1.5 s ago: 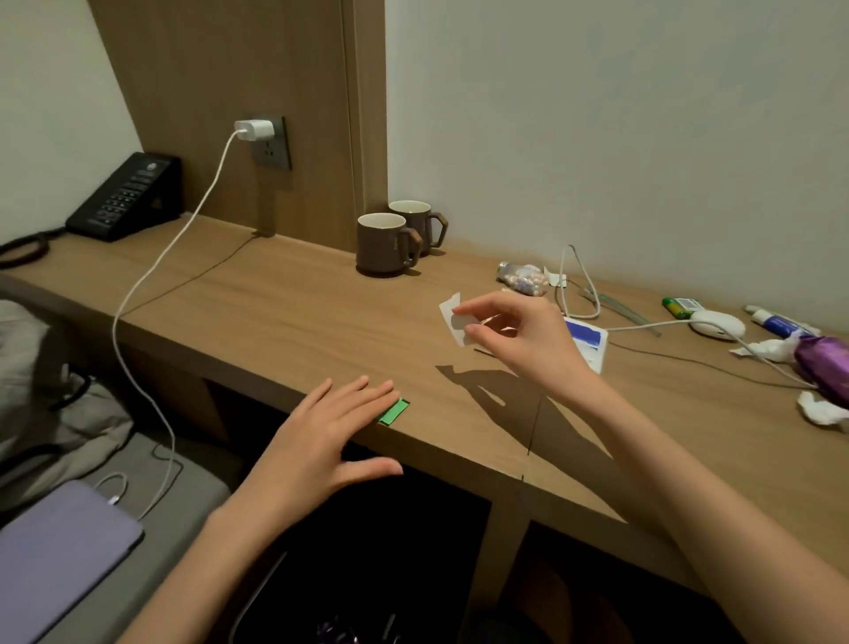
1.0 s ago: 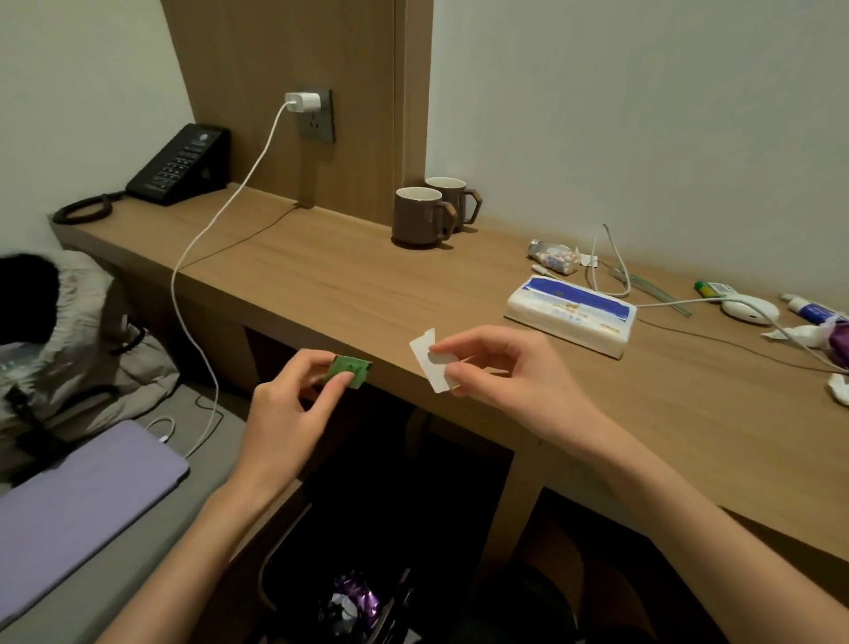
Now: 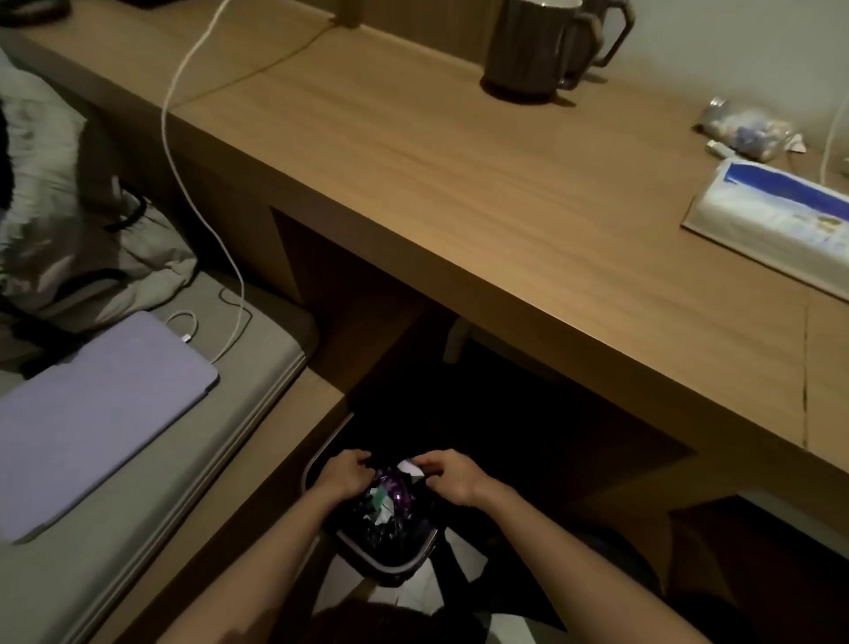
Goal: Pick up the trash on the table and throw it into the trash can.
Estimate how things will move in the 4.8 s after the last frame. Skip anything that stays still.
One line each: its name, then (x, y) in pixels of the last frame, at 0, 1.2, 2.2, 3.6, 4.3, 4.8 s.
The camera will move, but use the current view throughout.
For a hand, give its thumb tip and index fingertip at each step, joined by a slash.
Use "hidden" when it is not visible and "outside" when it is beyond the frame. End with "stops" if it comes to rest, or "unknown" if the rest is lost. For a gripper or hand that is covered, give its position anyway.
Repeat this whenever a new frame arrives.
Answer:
folded white paper scrap: (792, 140) (792, 140) (792, 140) outside outside outside
left hand: (373, 470)/(371, 453) (750, 152)/(763, 92) (790, 134)/(780, 110) outside outside outside
right hand: (430, 477)/(414, 459) outside outside/(826, 65) outside outside outside

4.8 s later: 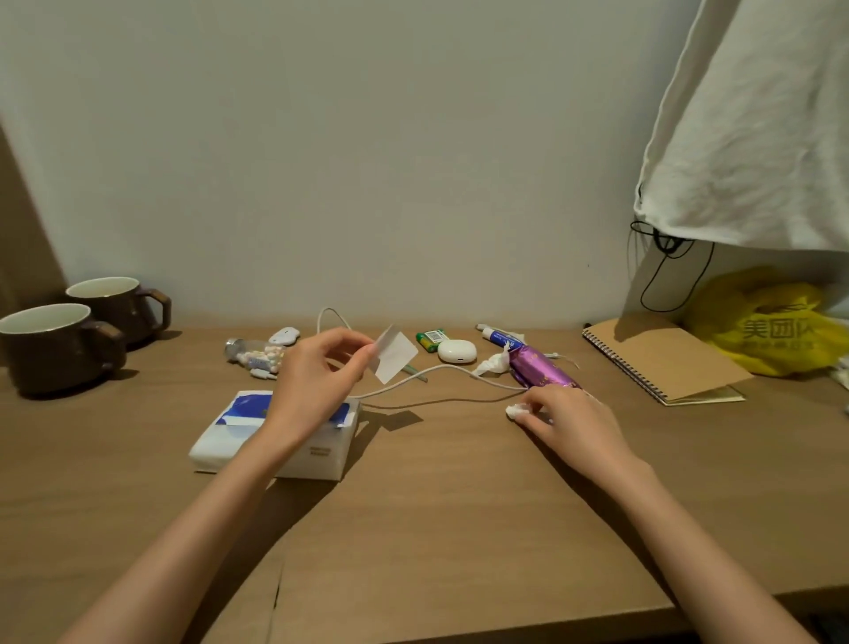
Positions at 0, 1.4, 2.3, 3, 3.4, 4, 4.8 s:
folded white paper scrap: (393, 353) outside hidden hidden hidden hidden hidden
small crumpled white tissue: (517, 412) outside hidden hidden hidden hidden hidden
twisted white tissue wad: (494, 363) (494, 363) (494, 363) (494, 363) (494, 363) (502, 360) (443, 326)
long white paper strip: (583, 423) (583, 423) (583, 423) (583, 423) (563, 417) (583, 398) (611, 394)
left hand: (376, 345)/(378, 340) outside outside (440, 449)/(446, 410) (499, 355)/(494, 328) (510, 360)/(502, 340) (445, 326)/(436, 329)
right hand: (510, 409)/(518, 407) outside outside (572, 429)/(567, 406) (569, 419)/(575, 418) (603, 392)/(579, 386) (573, 371)/(599, 402)

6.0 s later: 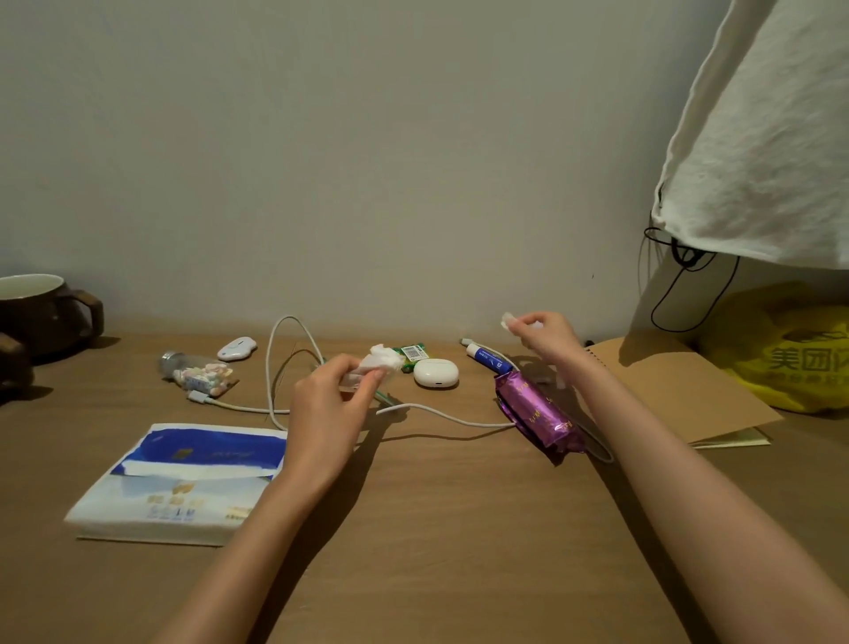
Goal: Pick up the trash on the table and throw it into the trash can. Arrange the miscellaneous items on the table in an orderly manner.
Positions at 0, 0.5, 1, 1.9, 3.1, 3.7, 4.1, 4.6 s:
twisted white tissue wad: (377, 361) (237, 385) hidden outside hidden hidden hidden hidden
long white paper strip: (558, 372) (470, 376) outside outside hidden hidden hidden hidden
tiny white tissue scrap: (509, 321) (390, 319) outside outside hidden hidden hidden hidden
blue and white tissue pack: (182, 482) (182, 482) (182, 482) (182, 482) (182, 482) (182, 482) (203, 473) (189, 516)
left hand: (381, 367)/(378, 368) (247, 389)/(253, 372) unknown
right hand: (505, 314)/(509, 326) (387, 325)/(389, 334) outside outside outside (351, 489)/(336, 457) (387, 427)/(376, 404) (363, 436)/(362, 439)

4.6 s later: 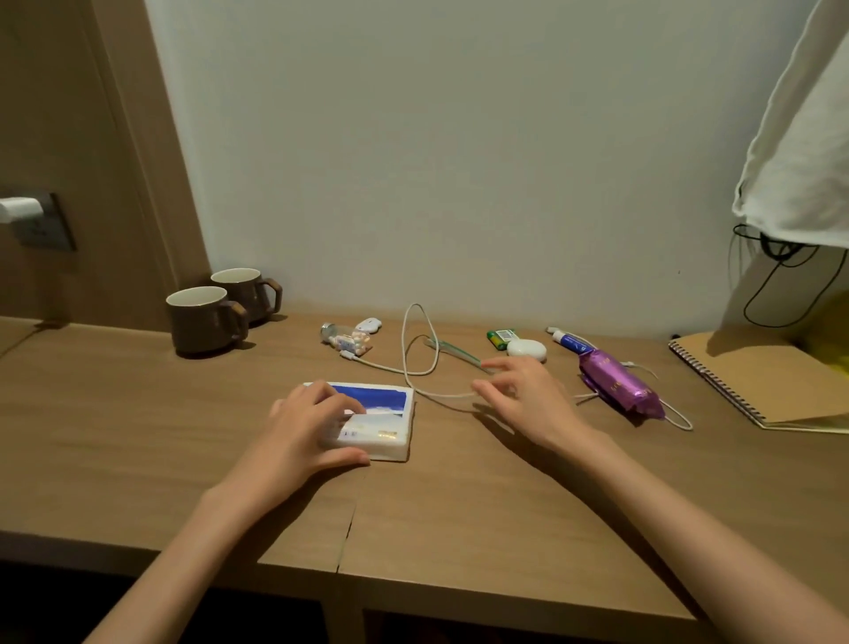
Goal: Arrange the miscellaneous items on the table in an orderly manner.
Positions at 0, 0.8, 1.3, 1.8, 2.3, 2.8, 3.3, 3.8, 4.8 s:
blue and white tissue pack: (358, 420) (403, 281) (454, 302) (452, 331) (449, 331) (450, 330) (450, 329) (452, 329) (460, 330)
white data cable: (451, 396) (440, 418) (430, 426) stops
long green hair clip: (455, 352) (431, 371) (423, 408) stops
green gum pack: (501, 339) (501, 339) (501, 339) (501, 339) (499, 325) (510, 319) stops
white earbud case: (527, 349) (527, 349) (527, 349) (515, 350) (516, 345) (517, 340) (507, 339) (516, 339) (516, 339)
shiny purple packet: (620, 384) (620, 384) (620, 384) (620, 384) (620, 384) (620, 384) (620, 384) (592, 361) (531, 310)
left hand: (371, 455)/(369, 414) (419, 313)/(410, 283) (464, 317)/(465, 302) (457, 331)/(463, 318) (454, 335)/(464, 321) (453, 335)/(463, 320) (454, 334)/(459, 318) (456, 329)/(460, 310) (405, 348)/(396, 331)
right hand: (474, 380)/(471, 387) (446, 399)/(432, 381) (492, 358)/(482, 364) (505, 344)/(503, 325) (498, 331)/(498, 321) (499, 336)/(509, 315) (504, 347)/(506, 321) (525, 324)/(524, 299) (523, 326)/(539, 304)

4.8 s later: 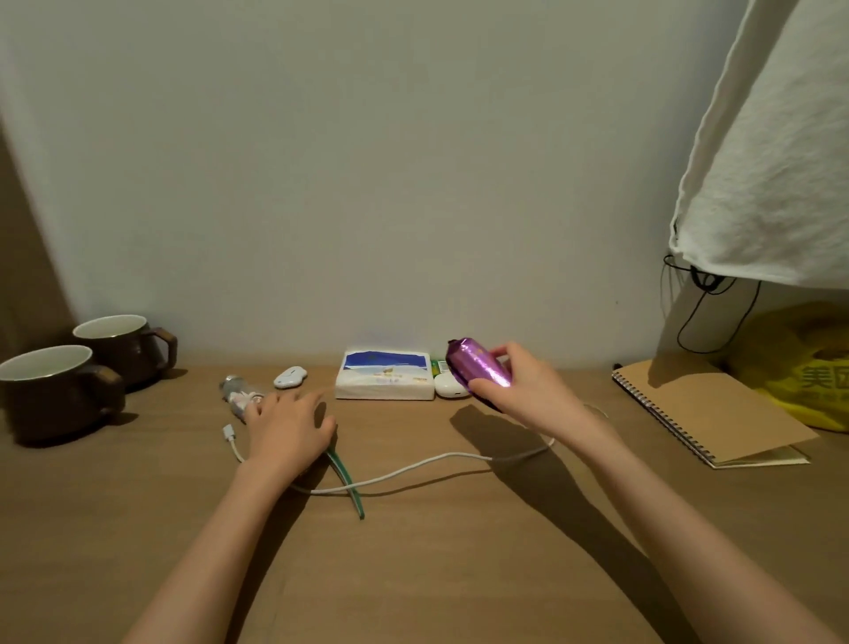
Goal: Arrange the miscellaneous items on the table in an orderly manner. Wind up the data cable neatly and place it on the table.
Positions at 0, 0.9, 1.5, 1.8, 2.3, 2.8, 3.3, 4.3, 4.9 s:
white data cable: (356, 486) (356, 486) (356, 486) (356, 486) (356, 486) (356, 486) (456, 431) (413, 400) (411, 400)
shiny purple packet: (478, 364) (307, 355) (316, 369) (334, 364) (351, 362) (359, 370) stops
small blue and white tube: (524, 384) (524, 384) (524, 384) (524, 384) (524, 384) (524, 384) (527, 390) hidden (537, 401)
left hand: (334, 409)/(324, 385) (288, 388)/(296, 369) (346, 392)/(328, 359) (347, 386)/(343, 358) (360, 381)/(359, 352) (483, 431)/(483, 416) (451, 424)/(463, 435) (400, 399)/(415, 398) (406, 383)/(417, 403)
right hand: (469, 381)/(485, 352) (310, 363)/(323, 351) (424, 369)/(421, 355) (438, 384)/(438, 362) (462, 371)/(460, 355) (534, 392)/(535, 379) (563, 372)/(551, 363) (490, 376)/(476, 368) (469, 391)/(454, 392)

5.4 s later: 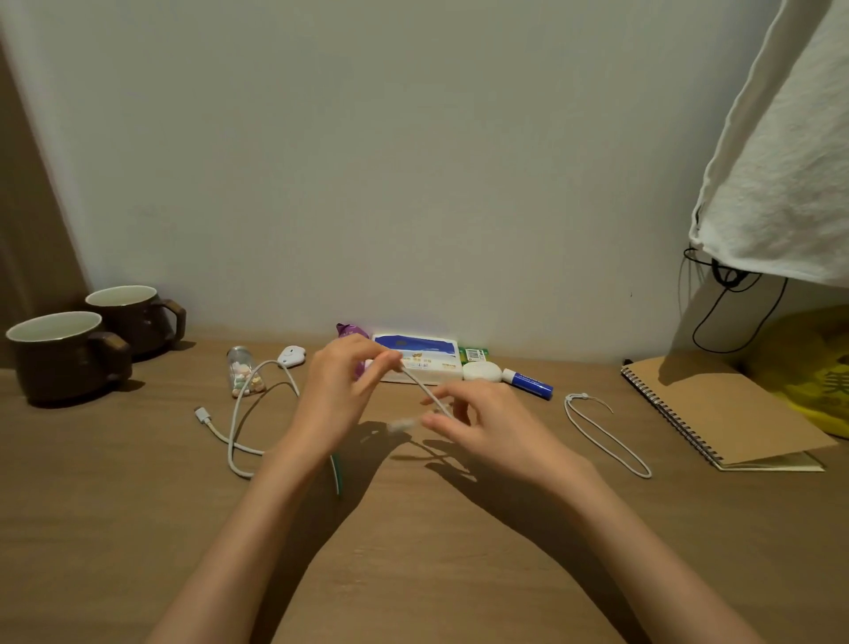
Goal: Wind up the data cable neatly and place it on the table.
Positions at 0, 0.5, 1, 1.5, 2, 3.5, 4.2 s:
white data cable: (409, 373) (433, 362) (434, 384) (437, 360) (458, 346) (465, 360) (437, 377)
left hand: (398, 352)/(404, 359) (412, 362)/(427, 344) (418, 379)/(426, 371) (410, 362)/(423, 337) (429, 372)/(437, 363) (431, 401)/(434, 398) (416, 379)/(415, 370)
right hand: (419, 415)/(416, 399) (454, 376)/(448, 376) (449, 380)/(428, 408) (456, 367)/(441, 383) (474, 355)/(462, 355) (477, 365)/(468, 380) (442, 381)/(428, 398)

